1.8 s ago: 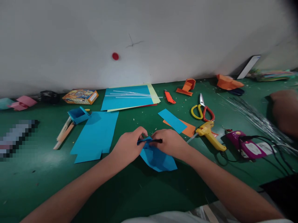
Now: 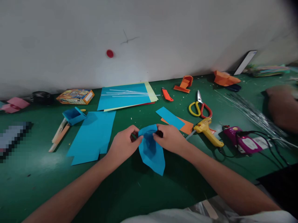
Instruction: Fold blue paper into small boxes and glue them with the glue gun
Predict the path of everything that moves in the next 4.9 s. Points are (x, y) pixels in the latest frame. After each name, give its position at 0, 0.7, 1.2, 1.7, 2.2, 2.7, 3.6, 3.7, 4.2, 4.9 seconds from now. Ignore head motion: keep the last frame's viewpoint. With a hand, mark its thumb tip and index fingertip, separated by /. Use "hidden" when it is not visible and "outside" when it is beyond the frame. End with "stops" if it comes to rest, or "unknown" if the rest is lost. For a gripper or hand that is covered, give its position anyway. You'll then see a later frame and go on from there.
blue paper folded into a small box: (151, 149) (153, 150) (150, 155) (151, 158) (150, 151) (148, 156) (152, 159) (153, 160) (153, 157) (151, 153)
left hand: (142, 137)/(139, 137) (145, 138)/(148, 136) (144, 140)/(144, 136) (144, 142)/(147, 137) (142, 138)/(142, 138) (141, 140)/(141, 139) (143, 140)/(142, 142) (144, 142)/(142, 144) (145, 140)/(145, 141) (146, 138)/(144, 140)
right hand: (155, 134)/(160, 137) (156, 134)/(158, 137) (154, 142)/(157, 144) (151, 145)/(158, 143) (152, 136)/(155, 138) (148, 141)/(147, 142) (150, 140)/(148, 140) (150, 141)/(149, 142) (153, 139)/(155, 143) (153, 136)/(159, 141)

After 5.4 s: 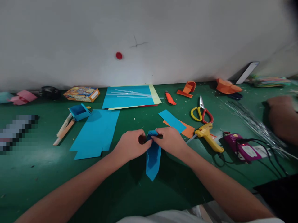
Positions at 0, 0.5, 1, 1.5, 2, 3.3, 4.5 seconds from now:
blue paper folded into a small box: (153, 155) (147, 158) (144, 157) (147, 160) (152, 157) (143, 135) (147, 162)
left hand: (150, 140)/(144, 144) (146, 142)/(138, 150) (143, 140)/(140, 145) (142, 142)/(138, 147) (143, 141)/(137, 146) (139, 135)/(136, 140) (144, 144)/(139, 147)
right hand: (154, 137)/(161, 141) (153, 140)/(158, 145) (151, 141)/(158, 146) (153, 145)/(157, 147) (152, 140)/(154, 144) (142, 164)/(140, 145) (151, 143)/(159, 148)

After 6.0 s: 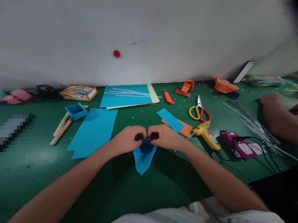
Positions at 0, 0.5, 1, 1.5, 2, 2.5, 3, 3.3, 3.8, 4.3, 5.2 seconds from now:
blue paper folded into a small box: (145, 154) (147, 154) (150, 157) (154, 162) (151, 167) (151, 163) (153, 165) (148, 163) (149, 162) (156, 152) (155, 148)
left hand: (139, 139)/(144, 140) (140, 140)/(146, 143) (147, 138)/(148, 138) (146, 146)/(149, 144) (143, 146)/(143, 149) (143, 144)/(141, 148) (143, 146)/(142, 145) (140, 143)/(141, 145) (142, 143)/(136, 148) (146, 150)/(146, 142) (147, 152)/(147, 142)
right hand: (154, 141)/(152, 140) (153, 141)/(147, 144) (152, 147)/(148, 148) (157, 147)/(152, 144) (154, 146)/(153, 149) (152, 143)/(152, 145) (151, 144)/(152, 147) (150, 143)/(150, 145) (149, 141)/(146, 144) (152, 138)/(143, 131) (152, 141)/(143, 132)

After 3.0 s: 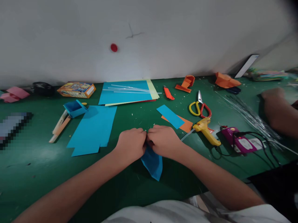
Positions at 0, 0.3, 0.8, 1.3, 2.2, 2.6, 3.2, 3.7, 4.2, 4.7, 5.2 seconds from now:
blue paper folded into a small box: (152, 161) (148, 159) (149, 158) (156, 148) (154, 145) (144, 141) (139, 136) (134, 128) (135, 132) (138, 133) (136, 138)
left hand: (143, 142)/(141, 142) (139, 140)/(141, 142) (141, 140)/(136, 145) (146, 147)/(145, 138) (147, 148)/(146, 138) (139, 150)/(132, 143) (134, 148)/(135, 150) (137, 141)/(134, 143) (136, 139)/(132, 129) (134, 139)/(129, 123) (130, 136)/(136, 128)
right hand: (150, 140)/(152, 143) (149, 140)/(149, 142) (148, 138)/(146, 140) (151, 135)/(142, 128) (152, 138)/(142, 128) (152, 145)/(142, 134) (150, 140)/(145, 142) (144, 135)/(146, 116) (145, 134)/(141, 123) (147, 133)/(144, 135) (146, 134)/(142, 135)

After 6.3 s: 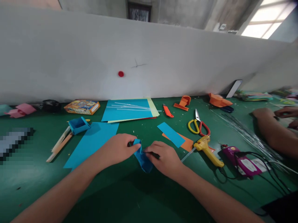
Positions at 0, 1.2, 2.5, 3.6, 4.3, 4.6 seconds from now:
blue paper folded into a small box: (143, 158) (155, 148) (154, 156) (151, 153) (152, 154) (152, 155)
left hand: (140, 145)/(131, 150) (151, 147)/(144, 142) (149, 153)/(149, 150) (146, 149)/(147, 149) (146, 151)/(151, 153) (153, 153)/(154, 149)
right hand: (149, 153)/(143, 153) (158, 146)/(162, 149) (155, 152)/(158, 155) (157, 149)/(156, 147) (160, 151)/(157, 150) (160, 151)/(156, 151)

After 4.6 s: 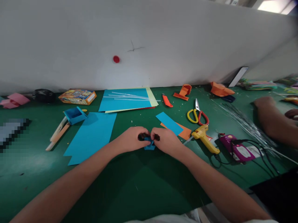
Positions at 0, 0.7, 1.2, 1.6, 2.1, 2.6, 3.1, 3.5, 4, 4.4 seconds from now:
blue paper folded into a small box: (149, 144) (149, 145) (149, 146) (147, 148) (146, 146) (146, 145) (150, 130) (151, 133) (150, 139) (149, 136)
left hand: (150, 142)/(151, 138) (146, 141)/(146, 141) (145, 141)/(143, 144) (143, 140)/(141, 144) (145, 143)/(146, 140) (145, 139)/(143, 139) (146, 129)/(144, 131) (147, 142)/(150, 123) (140, 141)/(149, 130) (143, 142)/(150, 133)
right hand: (157, 140)/(153, 140) (155, 141)/(150, 138) (154, 141)/(152, 143) (150, 143)/(148, 141) (149, 141)/(151, 143) (151, 138)/(147, 139) (148, 140)/(148, 122) (149, 143)/(146, 129) (151, 149)/(146, 124) (153, 136)/(154, 148)

